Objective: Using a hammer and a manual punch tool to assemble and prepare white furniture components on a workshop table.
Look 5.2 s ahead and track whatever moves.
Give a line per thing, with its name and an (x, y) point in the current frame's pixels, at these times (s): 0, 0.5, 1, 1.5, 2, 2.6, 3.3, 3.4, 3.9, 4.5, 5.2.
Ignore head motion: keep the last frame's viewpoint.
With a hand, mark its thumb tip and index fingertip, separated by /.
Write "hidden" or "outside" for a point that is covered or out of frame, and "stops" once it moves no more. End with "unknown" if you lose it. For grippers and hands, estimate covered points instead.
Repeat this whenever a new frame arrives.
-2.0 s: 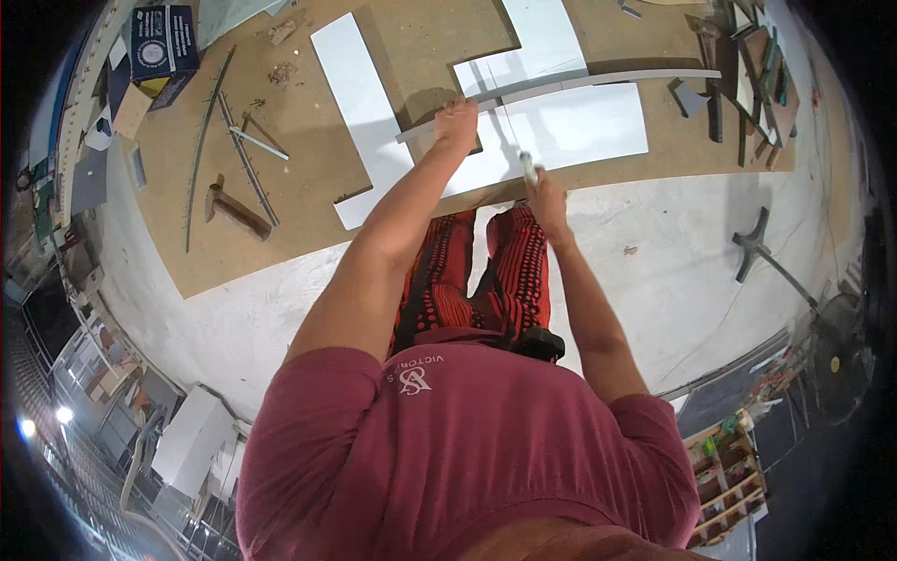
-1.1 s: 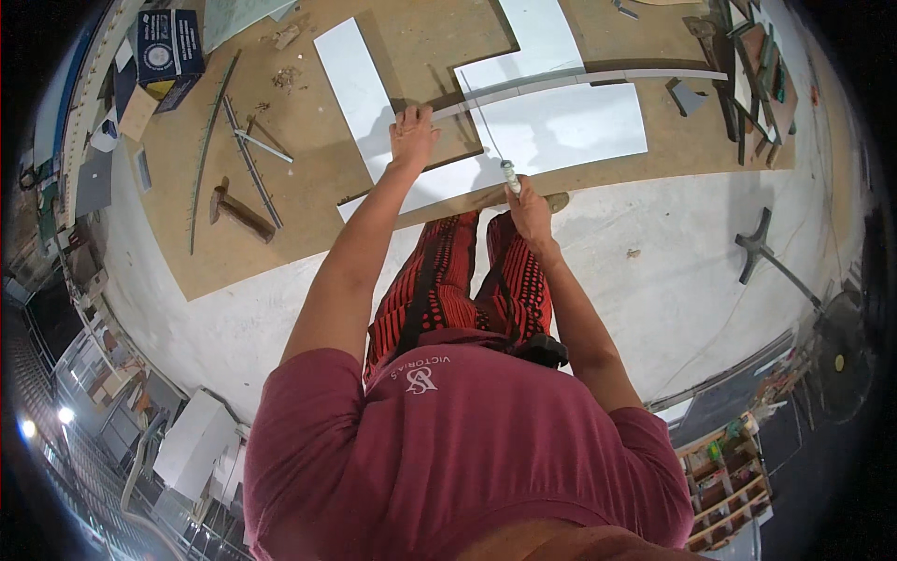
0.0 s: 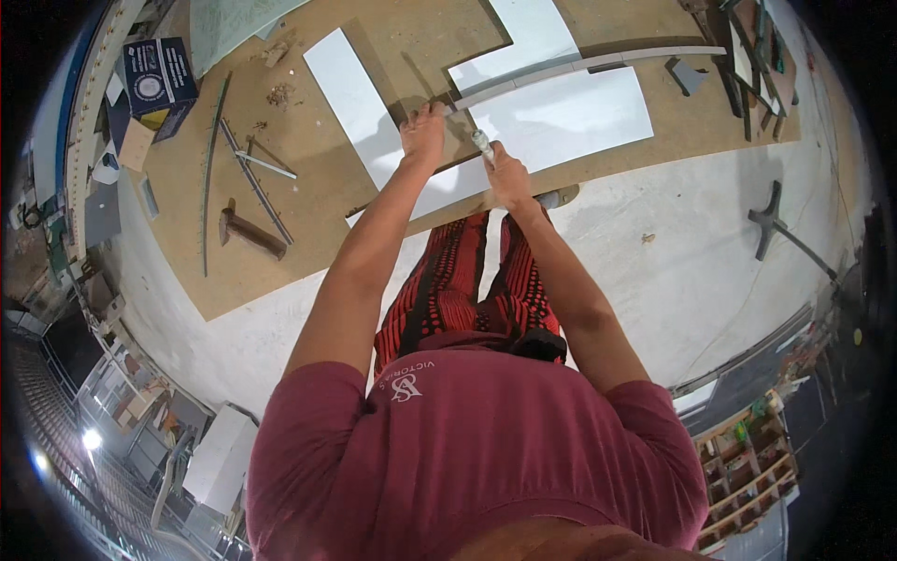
long grey edging strip: (549, 73) (546, 77) (544, 77) (548, 81) (522, 91) (463, 118) (477, 111) (476, 112) (473, 117) (474, 112) (478, 120)
thin-bladed hand tool with white handle: (475, 130) (485, 150) (491, 171) (483, 141) (521, 179) (588, 172) (568, 116) (564, 110) (568, 125) (572, 148) (565, 128)
left hand: (439, 122)/(436, 111) (438, 129)/(436, 119) (439, 133)/(440, 127) (443, 130)/(444, 124) (403, 158)/(401, 152) (437, 122)/(434, 93) (516, 96)/(513, 97) (517, 98)/(513, 99) (518, 99)/(515, 99) (514, 92)/(512, 94) (522, 112)/(517, 108)
right hand: (486, 163)/(494, 155) (494, 183)/(501, 173) (501, 195)/(508, 184) (499, 174)/(504, 163) (533, 216)/(541, 204) (583, 209)/(592, 198) (576, 146)/(585, 139) (573, 143)/(580, 135) (577, 159)/(583, 153) (582, 179)/(589, 171) (573, 156)/(580, 151)

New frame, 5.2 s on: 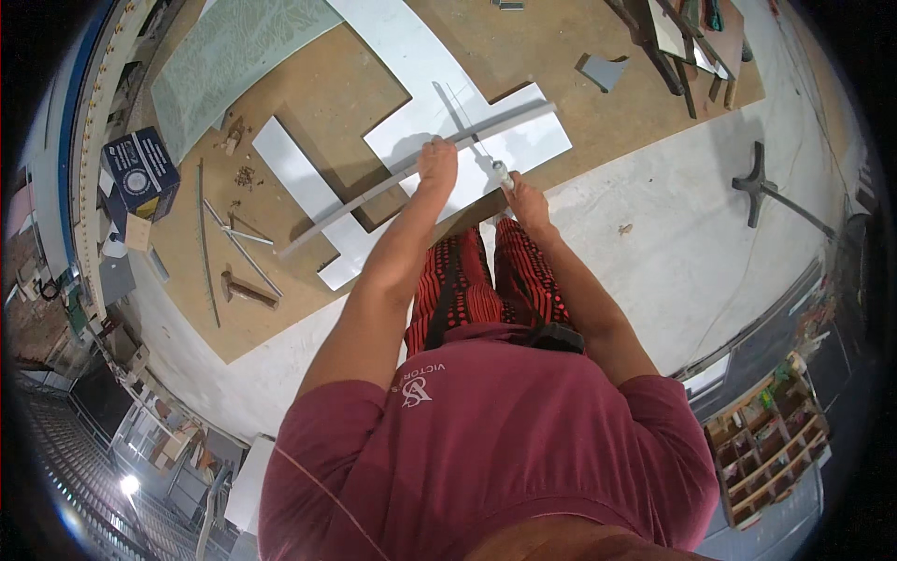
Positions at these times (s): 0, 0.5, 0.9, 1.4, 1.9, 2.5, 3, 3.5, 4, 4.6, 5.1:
thin-bladed hand tool with white handle: (492, 158) (491, 154) (490, 159) (502, 168) (501, 145) (500, 157) (499, 145) (501, 140) (506, 153) (508, 164) (515, 170)
left hand: (448, 152)/(444, 149) (453, 155)/(449, 152) (454, 156)/(450, 151) (447, 141)/(447, 136) (448, 136)/(444, 130) (450, 144)/(450, 139) (458, 145)/(456, 139) (462, 142)/(459, 137) (456, 139)/(454, 136) (456, 138)/(454, 134) (448, 131)/(447, 127)
right hand: (502, 184)/(511, 176) (495, 181)/(505, 175) (492, 185)/(502, 177) (508, 192)/(518, 182) (512, 173)/(521, 165) (508, 179)/(517, 168) (503, 173)/(514, 167) (499, 169)/(509, 164) (512, 184)/(523, 176) (515, 192)/(525, 181) (524, 204)/(532, 196)

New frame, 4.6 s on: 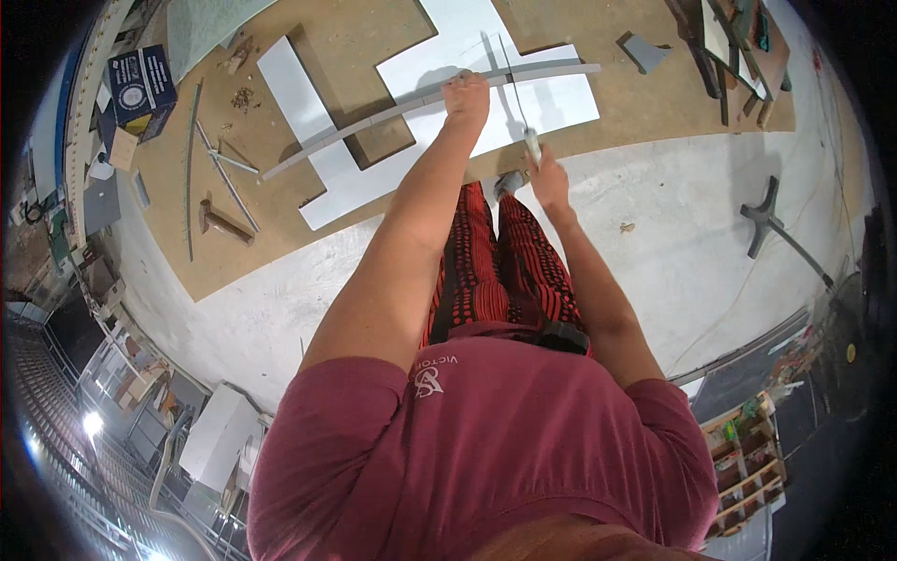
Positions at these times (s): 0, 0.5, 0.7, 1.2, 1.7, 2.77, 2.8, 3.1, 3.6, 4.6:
long grey edging strip: (423, 101) (422, 98) (423, 98) (428, 95) (422, 100) (422, 102) (423, 102) (404, 107) (411, 102) (420, 96)
thin-bladed hand tool with white handle: (526, 125) (531, 133) (535, 135) (534, 108) (535, 130) (537, 138) (538, 141) (540, 123) (536, 129) (545, 120)
left hand: (475, 86)/(473, 83) (468, 79)/(467, 75) (466, 80)/(466, 77) (470, 80)/(468, 77) (467, 81)/(467, 78) (473, 83)/(471, 81) (477, 83)/(475, 83) (470, 75)/(469, 74) (468, 75)/(467, 72) (465, 72)/(465, 67)
right hand: (528, 154)/(540, 146) (535, 169)/(545, 163) (540, 163)/(550, 153) (539, 143)/(549, 136) (540, 152)/(550, 143) (538, 148)/(549, 137) (541, 156)/(554, 144) (540, 147)/(552, 139) (539, 152)/(550, 143) (550, 148)/(562, 142)

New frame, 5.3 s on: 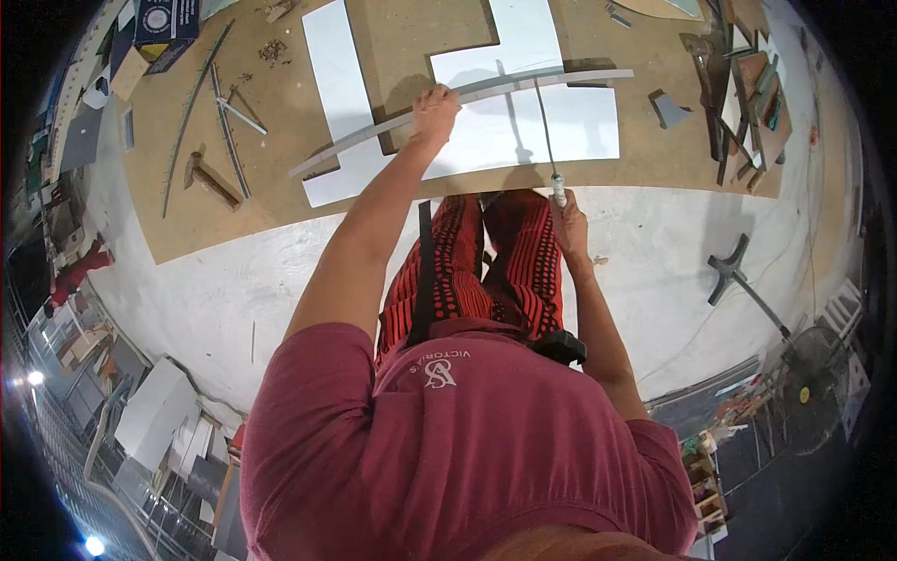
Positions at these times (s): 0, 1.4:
long grey edging strip: (458, 100) (485, 94)
thin-bladed hand tool with white handle: (554, 167) (529, 137)
left hand: (460, 112)/(457, 94) (492, 96)/(490, 91)
right hand: (552, 197)/(559, 195) (532, 164)/(543, 161)

